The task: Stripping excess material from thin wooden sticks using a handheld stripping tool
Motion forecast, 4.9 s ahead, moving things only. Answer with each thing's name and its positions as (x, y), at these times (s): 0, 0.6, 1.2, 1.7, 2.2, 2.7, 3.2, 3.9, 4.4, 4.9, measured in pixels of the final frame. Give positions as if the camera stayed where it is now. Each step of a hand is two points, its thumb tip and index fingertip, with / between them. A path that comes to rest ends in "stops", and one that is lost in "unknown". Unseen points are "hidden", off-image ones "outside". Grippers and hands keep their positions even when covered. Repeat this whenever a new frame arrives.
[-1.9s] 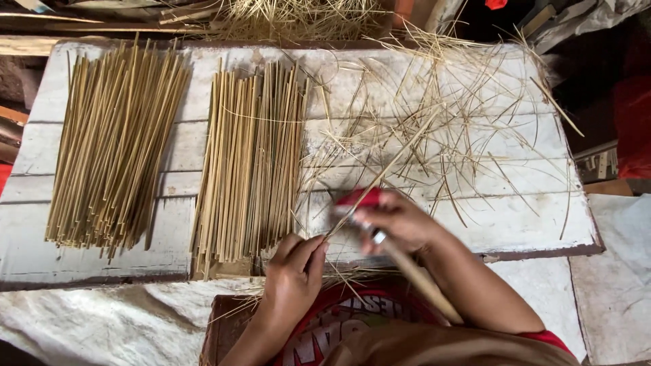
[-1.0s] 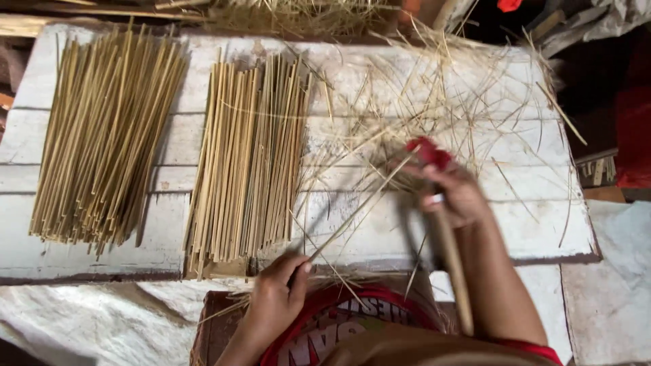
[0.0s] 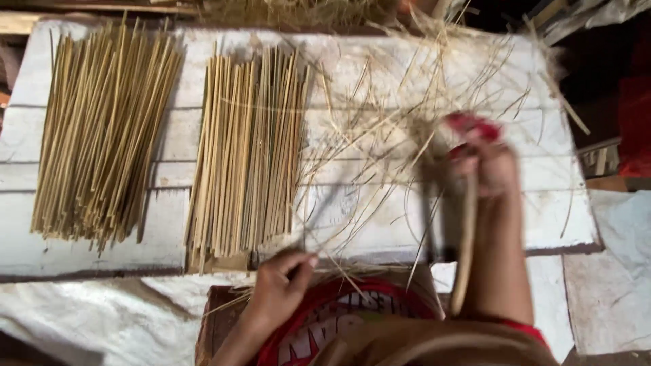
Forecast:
wooden-handled stripping knife: (469, 224) (448, 242) (445, 239) (441, 240) (412, 255) (403, 263) (402, 267) (385, 281) (414, 268) (387, 279)
thin bamboo stick: (361, 210) (365, 209) (362, 209) (360, 207) (359, 203) (357, 203) (354, 208) (325, 250) (321, 258) (325, 261)
left hand: (317, 269)/(322, 265) (316, 271)/(321, 266) (313, 266)/(317, 262) (307, 264)/(312, 260) (311, 260)/(314, 256) (309, 255)/(310, 251) (308, 257)/(307, 250) (319, 259)/(325, 254) (322, 260)/(327, 263) (330, 261)/(334, 270)
right hand: (454, 151)/(448, 142) (413, 172)/(398, 161) (409, 170)/(401, 164) (405, 180)/(402, 172) (373, 203)/(357, 181) (365, 212)/(349, 202) (363, 220)/(346, 200) (351, 233)/(333, 206) (385, 208)/(375, 205) (356, 232)/(341, 222)

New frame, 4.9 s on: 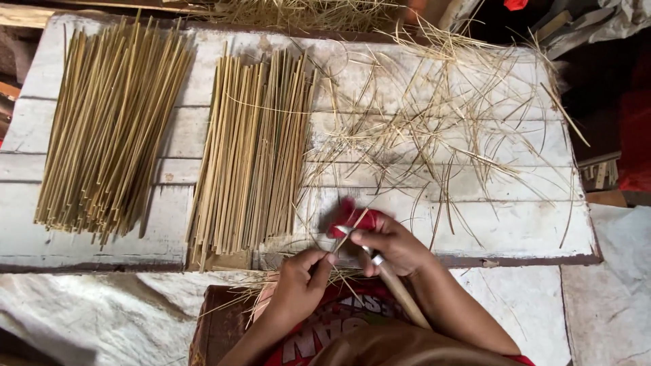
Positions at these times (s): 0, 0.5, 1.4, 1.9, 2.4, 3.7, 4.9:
wooden-handled stripping knife: (389, 277) (445, 254) (403, 262) (421, 261) (455, 246) (393, 276) (397, 268)
thin bamboo stick: (328, 257) (294, 266) (327, 209) (361, 209) (356, 213) (344, 224) (349, 217)
left hand: (332, 257)/(336, 266) (320, 250)/(325, 256) (294, 228)/(298, 221) (305, 254)/(299, 228) (304, 259)/(312, 252) (313, 265)/(324, 262) (317, 266)/(328, 249)
right hand: (360, 228)/(344, 219) (428, 186)/(417, 177) (386, 201)/(366, 195) (395, 206)/(384, 192) (424, 172)/(411, 155) (356, 228)/(345, 213) (356, 221)/(339, 209)

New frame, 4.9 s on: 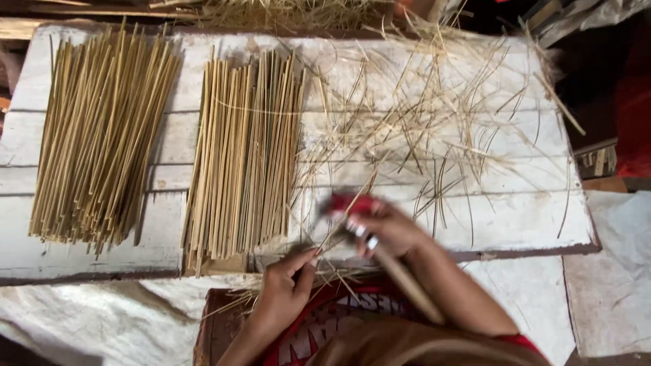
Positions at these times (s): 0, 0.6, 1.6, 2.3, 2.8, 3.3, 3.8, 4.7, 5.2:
wooden-handled stripping knife: (393, 267) (402, 266) (381, 277) (427, 255) (414, 262) (410, 260) (396, 272) (406, 262) (409, 220)
thin bamboo stick: (344, 218) (352, 202) (343, 218) (354, 217) (345, 224) (319, 250) (313, 254) (336, 229) (157, 248)
left hand: (313, 268)/(323, 251) (315, 265)/(327, 258) (309, 258)/(313, 252) (302, 263)/(304, 260) (299, 262)/(300, 260) (311, 262)/(314, 260) (311, 257)/(311, 255) (285, 285)/(289, 279) (163, 264)/(166, 269)
right hand: (350, 222)/(333, 210) (366, 213)/(358, 192) (349, 229)/(341, 204) (387, 197)/(375, 182) (380, 209)/(365, 194) (375, 212)/(360, 198) (362, 223)/(349, 206) (370, 213)/(357, 195) (374, 145)/(374, 136)

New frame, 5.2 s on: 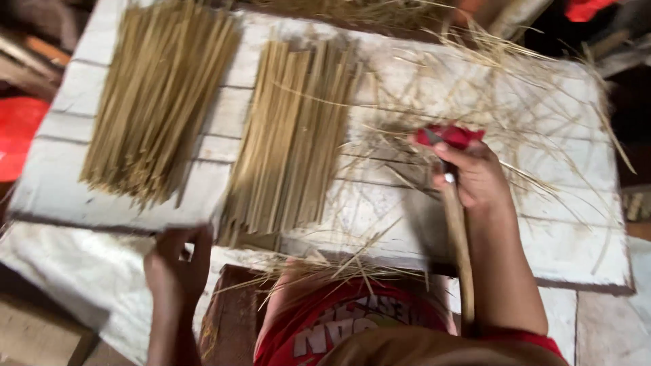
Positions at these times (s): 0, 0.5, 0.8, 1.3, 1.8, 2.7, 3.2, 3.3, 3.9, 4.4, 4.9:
wooden-handled stripping knife: (458, 229) (350, 208) (408, 233) (428, 261) (443, 265) (410, 282) (405, 280) (445, 272) (484, 263) (467, 267) (440, 271)
thin bamboo stick: (201, 216) (165, 126) hidden hidden hidden hidden hidden hidden hidden hidden hidden
thin bamboo stick: hidden hidden hidden (289, 138) (408, 182) (425, 188) (411, 197) (413, 203) (416, 209) (416, 205) (411, 200)
left hand: (205, 231)/(207, 237) (174, 170)/(170, 175) (187, 174)/(178, 177) (293, 179)/(286, 181) (333, 242)/(337, 234) (360, 248)/(367, 245) (356, 251)/(365, 246) (350, 257)/(357, 254) (348, 263)/(354, 264) (351, 258)/(354, 255) (343, 249)/(347, 249)
right hand: (433, 148)/(434, 139) (294, 150)/(284, 136) (373, 167)/(365, 154) (400, 203)/(393, 192) (423, 196)/(405, 185) (387, 235)/(367, 222) (381, 237)/(369, 232) (414, 211)/(403, 194) (453, 193)/(431, 177) (435, 203)/(412, 180) (409, 214)/(387, 192)

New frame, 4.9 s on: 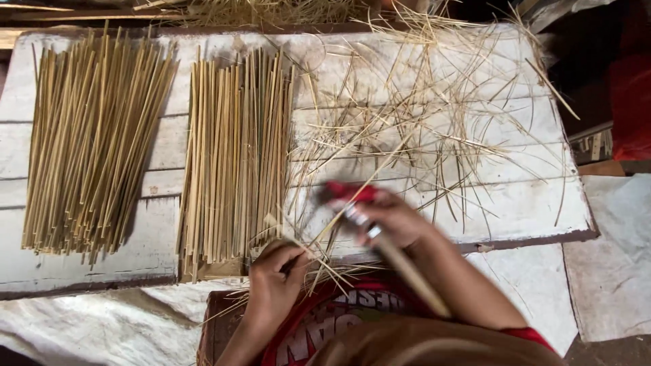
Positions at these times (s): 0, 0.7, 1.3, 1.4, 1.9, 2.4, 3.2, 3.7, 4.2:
wooden-handled stripping knife: (398, 259) (450, 228) (456, 230) (389, 264) (374, 268) (375, 267) (392, 261) (399, 264) (374, 276)
thin bamboo stick: (360, 193) (361, 205) (365, 195) (366, 190) (365, 189) (361, 191) (326, 234) (318, 250) (318, 251)
left hand: (304, 256)/(308, 255) (309, 266)/(309, 265) (303, 257)/(303, 256) (311, 246)/(310, 244) (311, 245)/(310, 243) (311, 253)/(313, 251) (309, 258)/(311, 242) (319, 254)/(323, 252) (321, 252)/(324, 247)
right hand: (357, 209)/(336, 191) (417, 156)/(406, 150) (438, 158)/(413, 145) (399, 194)/(359, 186) (349, 211)/(334, 197) (340, 228)/(338, 222) (358, 208)/(353, 199) (357, 219)/(342, 200) (343, 238)/(328, 226)

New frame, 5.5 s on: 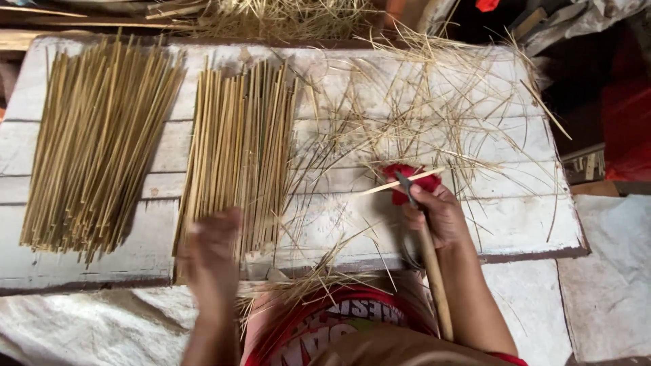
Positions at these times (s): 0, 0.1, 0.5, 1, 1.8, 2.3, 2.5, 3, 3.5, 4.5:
wooden-handled stripping knife: (430, 256) (429, 257) (390, 277) (399, 262) (388, 269) (402, 263) (408, 251) (412, 249) (399, 259) (373, 270)
thin bamboo stick: (381, 188) (366, 198) (360, 204) (343, 213) (338, 221) (338, 228) (345, 219) (344, 218) (332, 223) (302, 253)
left hand: (223, 225)/(245, 218) (235, 222)/(250, 205) (319, 254)/(323, 247) (305, 260)/(309, 259) (304, 270)/(311, 260) (302, 274)/(310, 270) (304, 275)/(312, 257) (304, 276)/(317, 262) (294, 278)/(311, 270) (296, 268)/(301, 263)
right hand: (410, 192)/(405, 184) (410, 194)/(401, 187) (348, 223)/(341, 225) (357, 201)/(343, 187) (345, 223)/(331, 201) (362, 209)/(347, 193) (385, 181)/(372, 170) (372, 186)/(351, 170) (357, 205)/(347, 200) (333, 230)/(317, 213)

